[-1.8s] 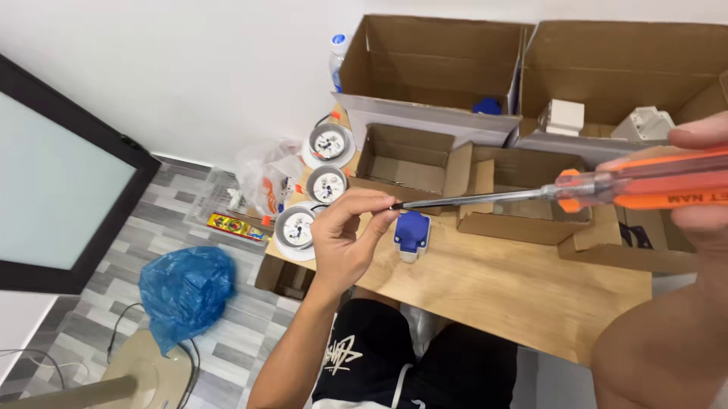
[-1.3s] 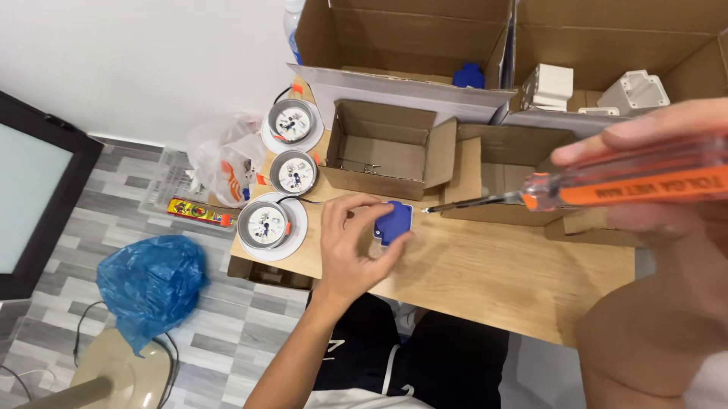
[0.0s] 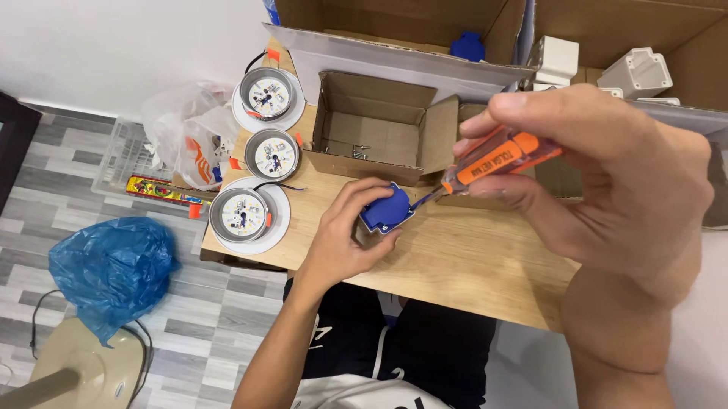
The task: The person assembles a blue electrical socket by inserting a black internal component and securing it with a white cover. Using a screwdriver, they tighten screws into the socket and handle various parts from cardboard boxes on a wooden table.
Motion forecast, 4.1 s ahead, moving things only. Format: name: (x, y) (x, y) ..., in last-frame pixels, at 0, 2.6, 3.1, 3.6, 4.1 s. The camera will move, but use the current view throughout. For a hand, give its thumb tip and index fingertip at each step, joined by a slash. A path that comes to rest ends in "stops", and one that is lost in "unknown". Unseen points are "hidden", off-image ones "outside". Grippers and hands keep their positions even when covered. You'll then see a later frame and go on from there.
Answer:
orange-handled screwdriver: (483, 162) hidden hidden (508, 156) (471, 151)
blue socket with white housing: (384, 212) hidden hidden (359, 224) (381, 210)
left hand: (399, 232)/(392, 192) (408, 231)/(394, 223) (401, 230)/(388, 224) (370, 240)/(364, 200) (395, 229)/(391, 190)

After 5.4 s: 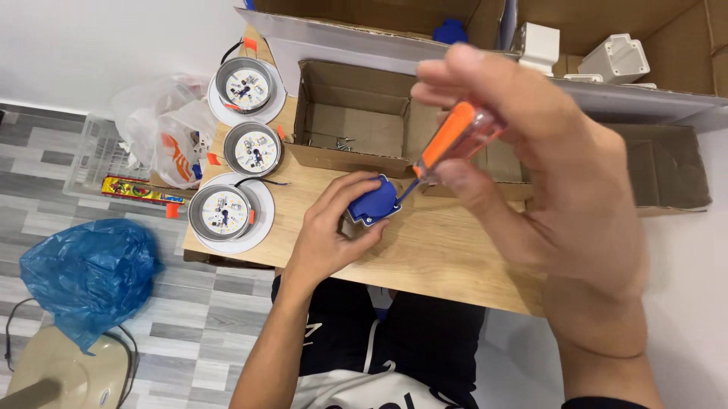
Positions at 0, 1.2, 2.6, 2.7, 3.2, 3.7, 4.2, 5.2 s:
orange-handled screwdriver: (449, 142) (459, 148) (441, 156) (446, 155) (451, 162) (457, 154) (453, 170) (461, 153)
right hand: (446, 158)/(467, 56) (419, 173)/(474, 93) (439, 169)/(454, 100) (425, 180)/(467, 97) (447, 175)/(465, 91) (446, 180)/(460, 70) (397, 190)/(444, 115) (435, 166)/(473, 73)

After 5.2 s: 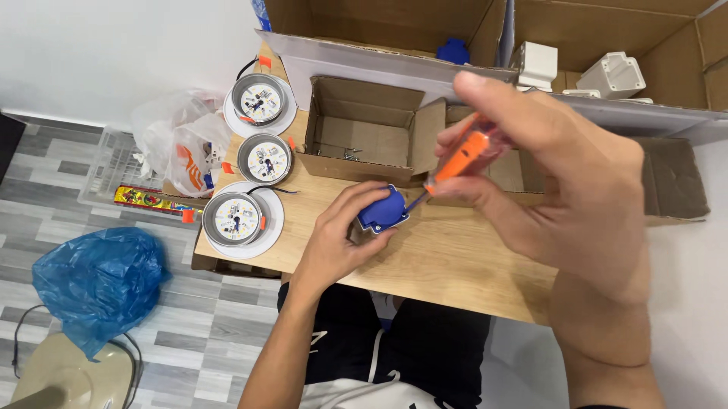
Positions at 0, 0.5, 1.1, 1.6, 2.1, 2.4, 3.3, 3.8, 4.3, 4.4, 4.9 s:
orange-handled screwdriver: (462, 159) (470, 159) (465, 161) (462, 171) (490, 160) (463, 148) (283, 402) (281, 337) (285, 342) (285, 342) (290, 341)
blue socket with white housing: (381, 211) (381, 212) (381, 211) (382, 211) (384, 213) (381, 214) (327, 241) (81, 254) (140, 200) (151, 196) (187, 172)
left hand: (394, 231)/(389, 193) (395, 232)/(390, 193) (394, 232)/(390, 194) (395, 231)/(390, 193) (398, 235)/(392, 195) (394, 234)/(388, 194) (344, 267)/(322, 213) (30, 263)/(76, 214) (109, 197)/(125, 189) (122, 190)/(137, 183) (162, 166)/(175, 165)
right hand: (438, 171)/(471, 87) (458, 183)/(479, 84) (445, 180)/(472, 94) (438, 192)/(464, 121) (477, 184)/(510, 101) (460, 167)/(489, 92) (281, 408)/outside (281, 343)/(270, 346) (277, 355)/(265, 357) (277, 357)/(264, 356) (281, 357)/(267, 350)

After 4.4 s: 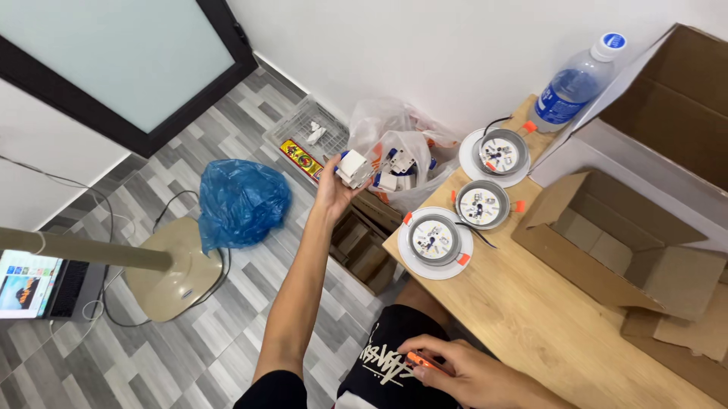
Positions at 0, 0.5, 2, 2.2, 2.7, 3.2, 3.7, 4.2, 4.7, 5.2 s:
orange-handled screwdriver: (422, 361) (427, 364) (430, 376) hidden hidden hidden hidden (428, 377) outside outside
blue socket with white housing: (354, 169) (383, 164) hidden hidden hidden hidden hidden hidden hidden hidden
blue socket with black core: hidden hidden hidden hidden hidden (698, 206) outside (658, 309) (545, 346) (591, 353)
left hand: (341, 155)/(350, 155) (373, 152)/(376, 154) (724, 218)/outside (710, 227)/outside (677, 224)/(726, 196) (669, 215)/(716, 200) outside (601, 321)/(719, 298) (524, 362)/(573, 323) (569, 370)/(623, 331)
right hand: (413, 370)/(396, 360) (416, 373)/(399, 356) (453, 400)/(426, 380) outside/(467, 408) (470, 402)/(461, 396) (451, 385)/(432, 372) (444, 381)/(418, 365) (427, 397)/(414, 354) outside outside

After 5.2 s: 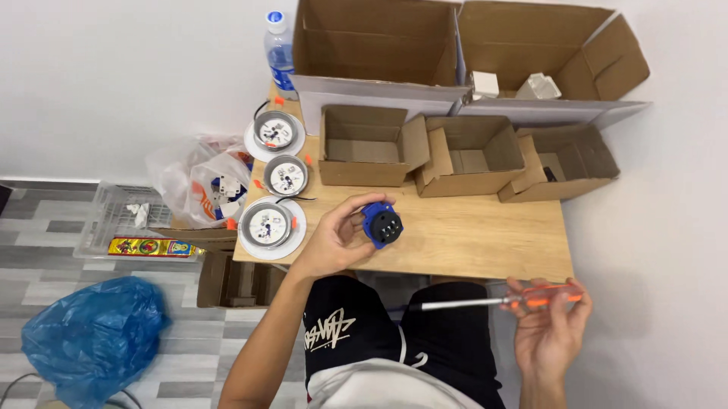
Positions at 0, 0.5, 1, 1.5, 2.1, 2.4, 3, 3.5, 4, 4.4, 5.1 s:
orange-handled screwdriver: (506, 300) (510, 258) (449, 232) (436, 225) stops
blue socket with black core: (382, 225) (397, 229) (399, 227) (408, 234) (412, 234) (415, 233) (413, 227) (414, 230) (424, 233) stops
black rubber gasket: (549, 174) (549, 174) (549, 174) (549, 174) (549, 174) (550, 172) (558, 161) (585, 149) (483, 224) (462, 241) (430, 234)
left hand: (382, 245)/(385, 199) (399, 248)/(394, 213) (402, 248)/(405, 207) (410, 251)/(411, 220) (417, 251)/(412, 222) (419, 249)/(415, 221) (420, 243)/(414, 214) (419, 247)/(413, 217) (426, 248)/(428, 219) (429, 261)/(420, 208) (422, 257)/(424, 206)
right hand: (561, 295)/(569, 284) (561, 259)/(574, 255) (473, 244)/(489, 231) (464, 236)/(472, 222) (559, 161)/(563, 151) (564, 179)/(548, 163) (570, 161)/(571, 154) (596, 148)/(607, 143) (495, 220)/(496, 216) (475, 241)/(477, 236) (445, 235)/(444, 233)

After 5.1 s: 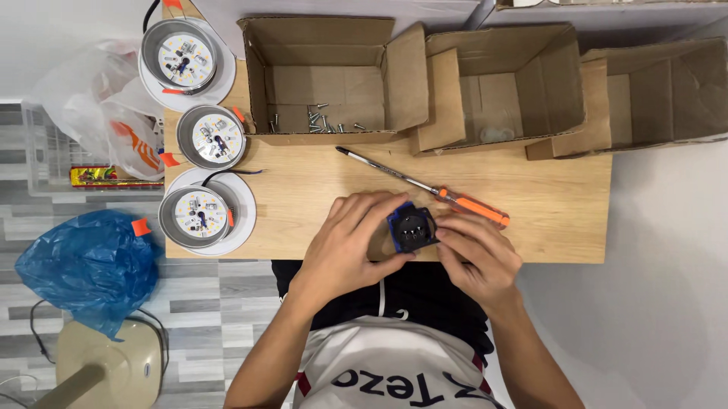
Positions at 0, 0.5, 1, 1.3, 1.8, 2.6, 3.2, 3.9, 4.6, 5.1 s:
left hand: (404, 255)/(409, 195) (405, 251)/(408, 200) (404, 249)/(408, 204) (404, 246)/(409, 209) (399, 241)/(401, 239) (396, 239)/(397, 246) (397, 241)/(397, 244) (398, 243)/(405, 211) (402, 242)/(404, 224) (405, 232)/(405, 232)
right hand: (437, 233)/(436, 234) (435, 234)/(434, 233) (429, 247)/(427, 231) (421, 240)/(423, 234) (425, 238)/(427, 241) (429, 241)/(430, 252) (428, 238)/(424, 248) (428, 222)/(426, 208) (428, 228)/(429, 226) (431, 229)/(432, 231)

